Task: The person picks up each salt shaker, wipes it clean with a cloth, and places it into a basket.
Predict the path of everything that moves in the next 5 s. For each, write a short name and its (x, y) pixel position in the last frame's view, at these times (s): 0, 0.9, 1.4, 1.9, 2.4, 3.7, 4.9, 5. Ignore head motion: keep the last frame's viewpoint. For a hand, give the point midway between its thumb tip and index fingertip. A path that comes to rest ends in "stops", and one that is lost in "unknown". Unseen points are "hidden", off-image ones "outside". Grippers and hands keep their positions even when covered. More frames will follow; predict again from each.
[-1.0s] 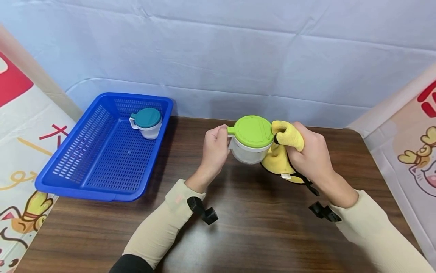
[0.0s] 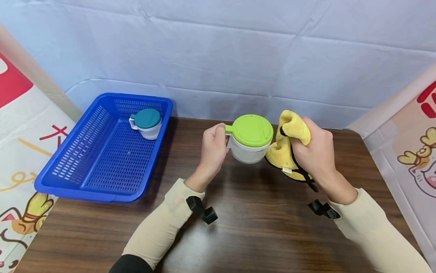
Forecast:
clear salt shaker with green lid: (250, 139) (252, 136) (254, 131) (260, 126) (261, 126) (259, 128) (252, 137) (252, 137)
yellow cloth with black trim: (286, 144) (279, 153) (265, 156) (247, 152) (243, 147) (250, 154) (272, 159) (272, 159)
left hand: (228, 134) (233, 131) (235, 131) (236, 132) (237, 134) (233, 136) stops
right hand: (302, 134) (288, 147) (277, 154) (264, 153) (264, 152) (273, 156) (282, 151) (282, 150)

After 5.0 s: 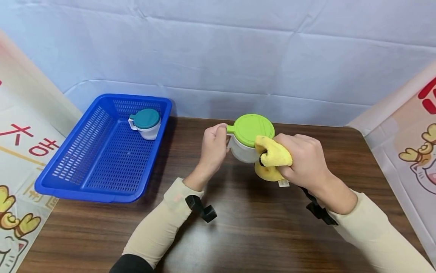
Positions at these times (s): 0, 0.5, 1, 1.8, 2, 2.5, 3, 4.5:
clear salt shaker with green lid: (251, 136) (249, 137) (248, 138) (249, 140) (250, 142) (250, 140) (248, 137) (257, 123)
yellow cloth with black trim: (271, 158) (274, 156) (277, 152) (280, 149) (281, 147) (285, 140) (287, 142) (250, 151)
right hand: (280, 149) (280, 147) (285, 142) (289, 137) (290, 135) (297, 129) (302, 131) (268, 150)

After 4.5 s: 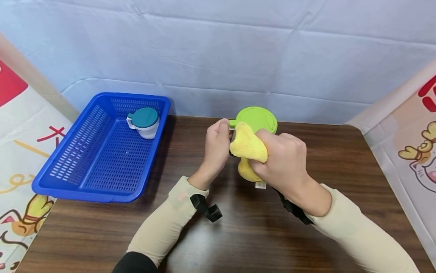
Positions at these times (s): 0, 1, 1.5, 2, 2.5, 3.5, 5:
clear salt shaker with green lid: (257, 122) (260, 121) (259, 120) (257, 121) (256, 123) (250, 131) (248, 135)
yellow cloth with black trim: (249, 150) (241, 141) (240, 142) (244, 147) (250, 151) (266, 154) (277, 148)
left hand: (233, 129) (246, 133) (238, 134) (234, 132) (232, 134) (230, 132) (228, 133)
right hand: (267, 150) (266, 147) (265, 147) (267, 148) (271, 149) (276, 148) (287, 136)

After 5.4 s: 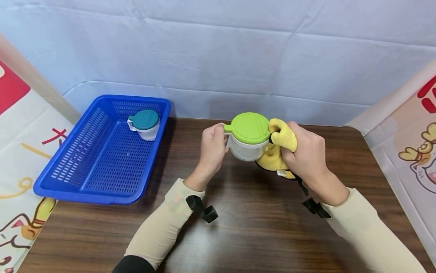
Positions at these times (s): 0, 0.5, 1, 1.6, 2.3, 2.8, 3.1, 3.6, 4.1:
clear salt shaker with green lid: (249, 136) (249, 136) (251, 138) (248, 136) (247, 134) (252, 127) (256, 125) (258, 125) (259, 124)
yellow cloth with black trim: (277, 147) (278, 145) (281, 143) (284, 143) (281, 151) (259, 157) (250, 155) (243, 151) (241, 146)
right hand: (288, 136) (288, 132) (294, 132) (300, 132) (293, 146) (272, 155) (266, 154) stops

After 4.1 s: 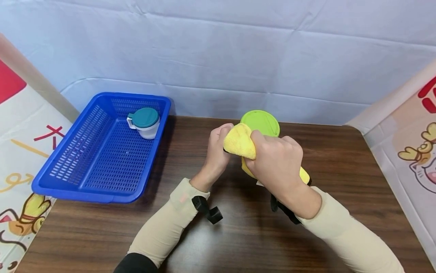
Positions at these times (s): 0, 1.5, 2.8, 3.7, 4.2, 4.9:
clear salt shaker with green lid: (260, 124) (250, 130) (248, 137) (252, 141) (250, 141) (254, 144)
yellow cloth with black trim: (242, 146) (257, 156) (277, 151) (281, 145) stops
right hand: (266, 150) (274, 151) (288, 139) (293, 135) (288, 134) (287, 134)

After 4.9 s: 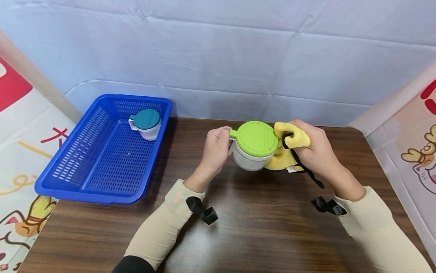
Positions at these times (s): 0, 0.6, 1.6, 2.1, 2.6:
clear salt shaker with green lid: (255, 146) (256, 147) (261, 150) (261, 153) (263, 154)
yellow cloth with black trim: (286, 146) (286, 143) (281, 126) (273, 122) (261, 123)
left hand: (233, 137) (235, 138) (238, 140) (239, 141) (243, 141)
right hand: (288, 136) (286, 131) (276, 124) (267, 124) (258, 128)

